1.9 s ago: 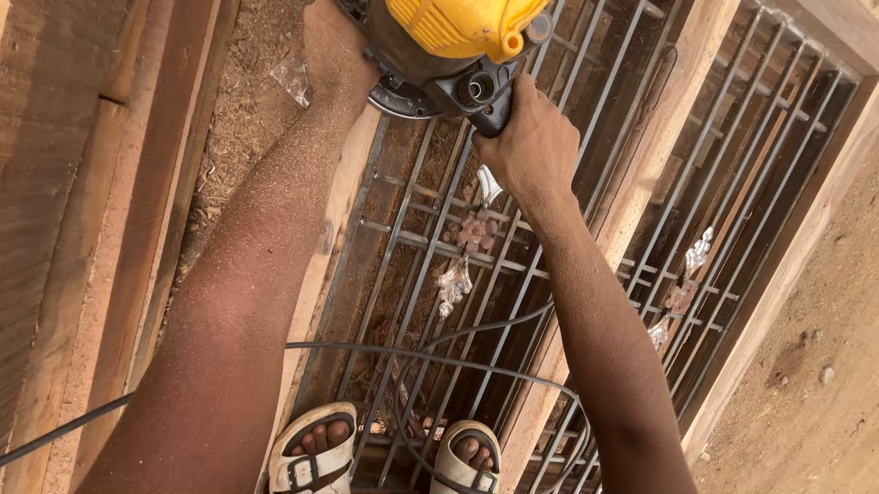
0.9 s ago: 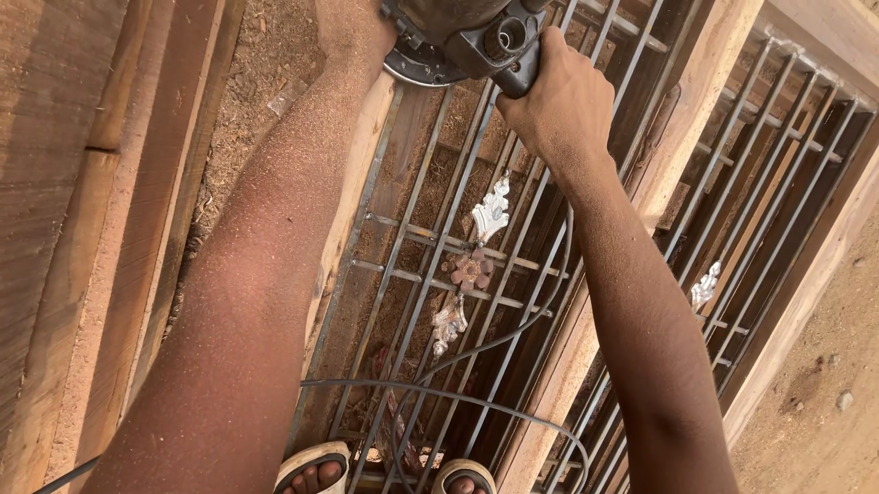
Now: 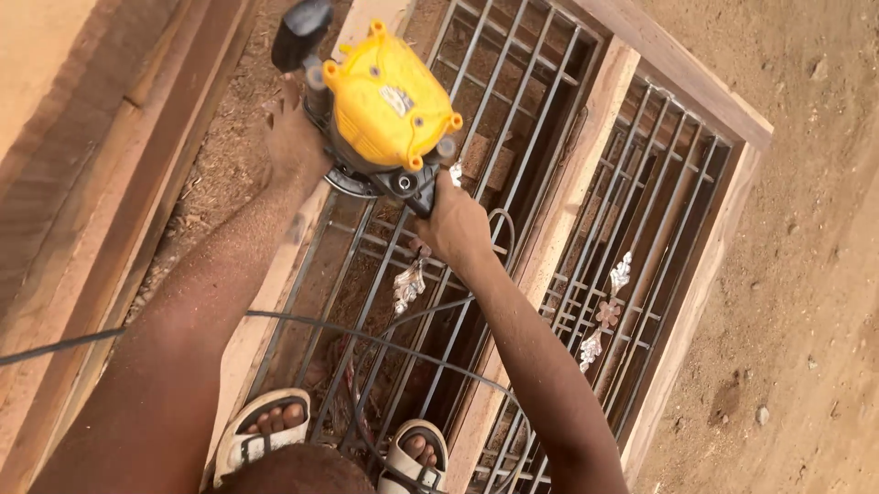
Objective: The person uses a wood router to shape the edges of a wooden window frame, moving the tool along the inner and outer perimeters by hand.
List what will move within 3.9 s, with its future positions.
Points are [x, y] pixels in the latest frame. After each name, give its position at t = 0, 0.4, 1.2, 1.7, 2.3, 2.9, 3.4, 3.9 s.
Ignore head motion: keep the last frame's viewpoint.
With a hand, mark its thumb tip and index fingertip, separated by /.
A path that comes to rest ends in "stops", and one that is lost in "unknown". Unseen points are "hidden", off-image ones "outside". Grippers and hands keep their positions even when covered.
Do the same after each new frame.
yellow and black wood router: [380, 113] [339, 244] [328, 252] [331, 203] [331, 162] [362, 121] [357, 111] [361, 88]
left hand: [330, 135]/[306, 81] [282, 226]/[281, 219] [281, 239]/[277, 224] [292, 183]/[299, 183] [327, 158]/[311, 135] [319, 113]/[313, 94] [292, 107]/[287, 78] [302, 97]/[286, 49]
right hand: [426, 222]/[440, 197] [392, 321]/[409, 294] [384, 310]/[399, 292] [395, 273]/[411, 250] [404, 246]/[423, 224] [429, 183]/[448, 160] [432, 157]/[454, 124] [442, 151]/[460, 126]

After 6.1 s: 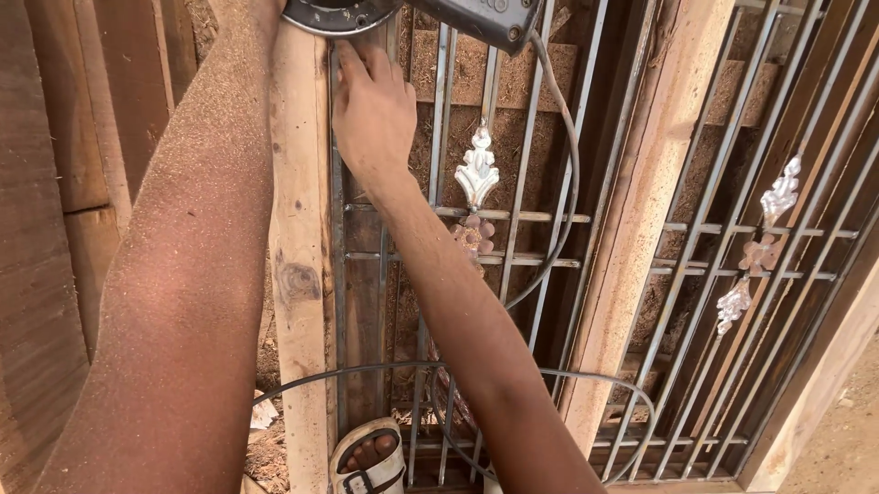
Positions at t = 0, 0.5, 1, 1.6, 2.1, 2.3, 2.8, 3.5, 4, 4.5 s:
yellow and black wood router: hidden hidden outside [320, 43] outside outside [279, 117] [249, 84] [209, 11] outside
right hand: [347, 81]/[348, 42] [332, 118]/[344, 120] [440, 10]/outside [428, 171]/[453, 142] [439, 67]/[458, 21] [444, 53]/[457, 5] [437, 204]/[444, 180] [441, 154]/[444, 123] [449, 74]/[446, 43] [452, 51]/[452, 19]

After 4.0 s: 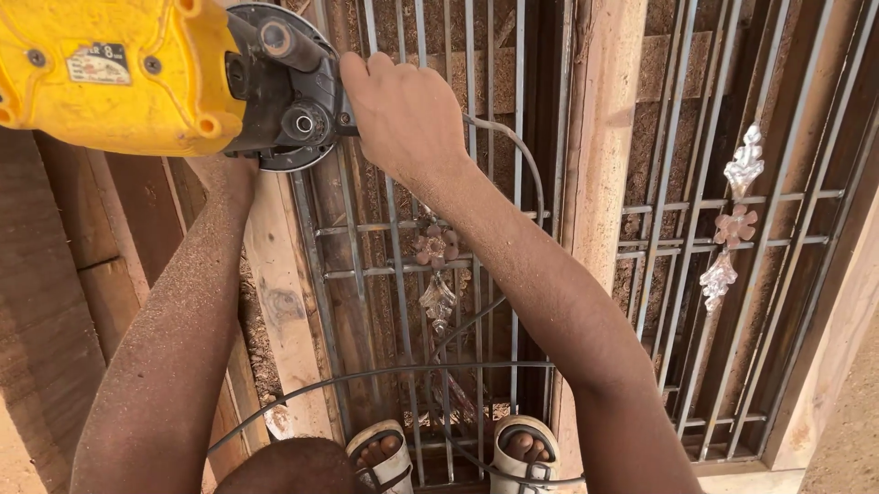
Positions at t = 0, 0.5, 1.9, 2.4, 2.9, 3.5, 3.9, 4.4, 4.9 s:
yellow and black wood router: [179, 82] [170, 48] [281, 46] [265, 22] outside outside outside outside outside
left hand: [253, 135]/[232, 115] [251, 117]/[224, 94] [205, 62]/[216, 44] [229, 47]/[209, 16] [217, 8]/outside [213, 3]/outside outside outside outside
right hand: [382, 108]/[370, 83] [379, 88]/[370, 62] [385, 89]/[379, 29] [375, 86]/[372, 18] [369, 51]/outside [362, 45]/outside [360, 40]/outside [356, 12]/outside outside

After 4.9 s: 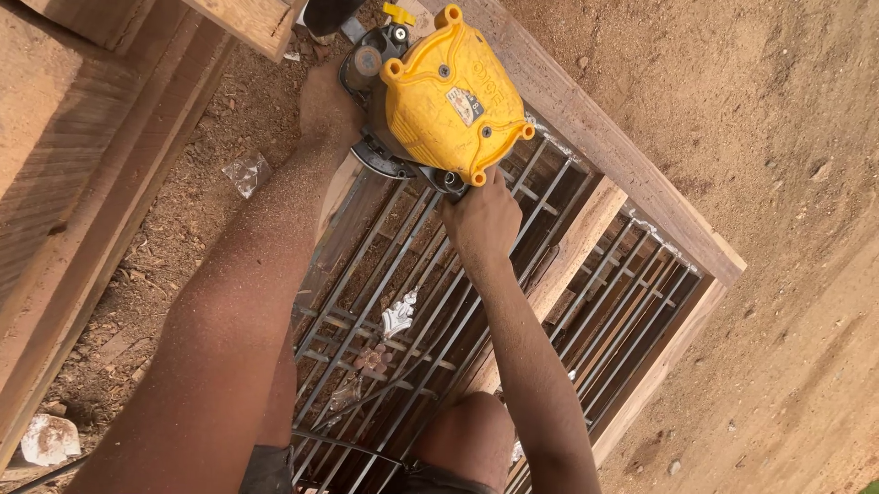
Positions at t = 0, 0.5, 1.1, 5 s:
yellow and black wood router: [437, 104] [447, 96] [484, 97] [507, 42]
left hand: [375, 90]/[363, 71] [372, 84]/[363, 56] [383, 66]/[381, 59] [401, 21]/outside
right hand: [447, 201]/[480, 179] [453, 192]/[488, 164] [454, 186]/[477, 152] [490, 128]/[520, 93]

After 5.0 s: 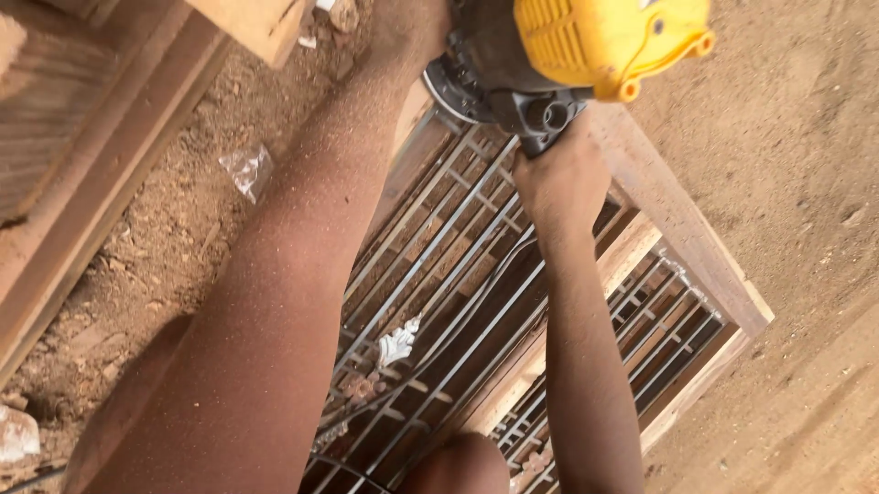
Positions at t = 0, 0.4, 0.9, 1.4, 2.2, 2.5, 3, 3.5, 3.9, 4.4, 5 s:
yellow and black wood router: [556, 52] [551, 34] [529, 27] [515, 19] [477, 82] [475, 87] [382, 194] [384, 169] [383, 149] [422, 102] [460, 62]
left hand: [436, 15]/outside [436, 5]/outside outside [426, 11]/[416, 0] [408, 88]/[393, 71] [404, 52]/[399, 49] [356, 159]/[348, 149] [333, 115]/[356, 116] [326, 91]/[358, 94] [358, 48]/[388, 45] [430, 68]/[415, 42]
right hand: [528, 149]/[568, 115] [524, 152]/[560, 137] [524, 153]/[554, 138] [545, 148]/[570, 125] [511, 198]/[547, 172] [495, 206]/[540, 186] [421, 297]/[455, 273] [442, 271]/[465, 254] [436, 259]/[475, 239] [485, 217]/[508, 197] [512, 188]/[536, 169]

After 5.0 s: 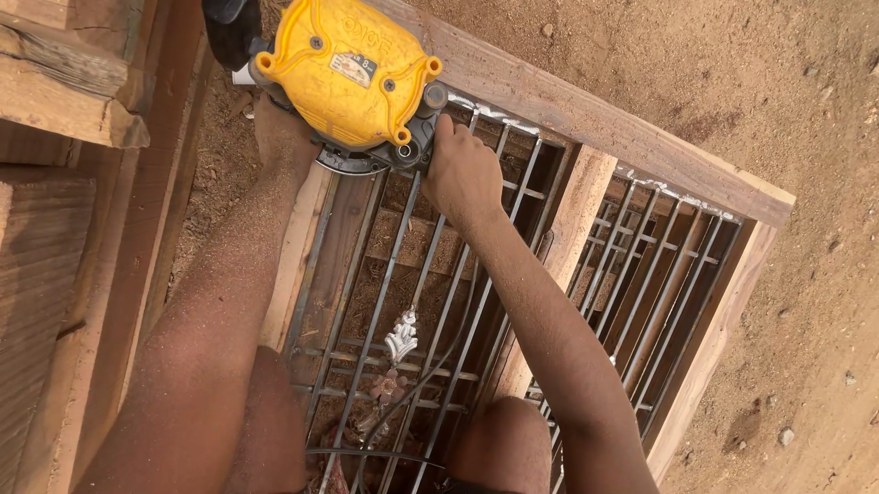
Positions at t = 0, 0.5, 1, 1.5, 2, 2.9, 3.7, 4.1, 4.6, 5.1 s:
yellow and black wood router: [347, 82] [354, 67] [375, 62] [374, 51] [356, 26] [336, 113] [375, 125] [383, 123] [389, 138] [402, 155]
left hand: [329, 97]/[312, 81] [324, 92]/[299, 75] [275, 122]/[308, 138] [273, 104]/[310, 111] [324, 28]/[328, 11] [260, 29]/[272, 26] [269, 44]/[276, 43] [286, 56]/[288, 60] [339, 98]/[326, 120] [339, 111]/[322, 136]
right hand: [437, 169]/[448, 145] [438, 155]/[452, 127] [450, 130]/[463, 103] [443, 128]/[461, 95] [430, 130]/[459, 85] [526, 57]/[531, 65] [534, 56]/[523, 76] [537, 61]/[524, 83] [520, 57]/[514, 74] outside

